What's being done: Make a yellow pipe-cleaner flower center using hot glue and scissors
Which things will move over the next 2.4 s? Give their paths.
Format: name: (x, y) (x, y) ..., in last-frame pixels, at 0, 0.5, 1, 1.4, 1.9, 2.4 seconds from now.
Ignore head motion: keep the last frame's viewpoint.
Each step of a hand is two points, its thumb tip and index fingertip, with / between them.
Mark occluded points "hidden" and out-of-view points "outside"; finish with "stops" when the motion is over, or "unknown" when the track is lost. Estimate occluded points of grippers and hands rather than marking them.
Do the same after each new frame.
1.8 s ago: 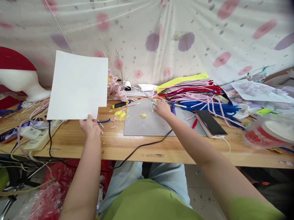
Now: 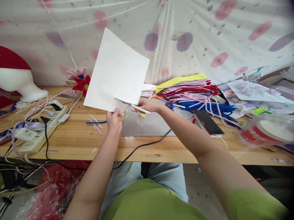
white paper sheet: (118, 72) (110, 55) (135, 77) (133, 74) (127, 96) (122, 91)
cream-handled scissors: (133, 106) (136, 103) (128, 99) (129, 94) (128, 96) (137, 92)
left hand: (119, 107)/(115, 106) (101, 93)/(93, 90) (113, 100)/(105, 95) (113, 100)/(102, 96) (116, 103)/(109, 91) (118, 95)/(113, 84)
right hand: (131, 112)/(136, 112) (134, 109)/(139, 113) (127, 105)/(136, 106) (129, 101)/(137, 98) (127, 103)/(136, 101) (135, 99)/(142, 99)

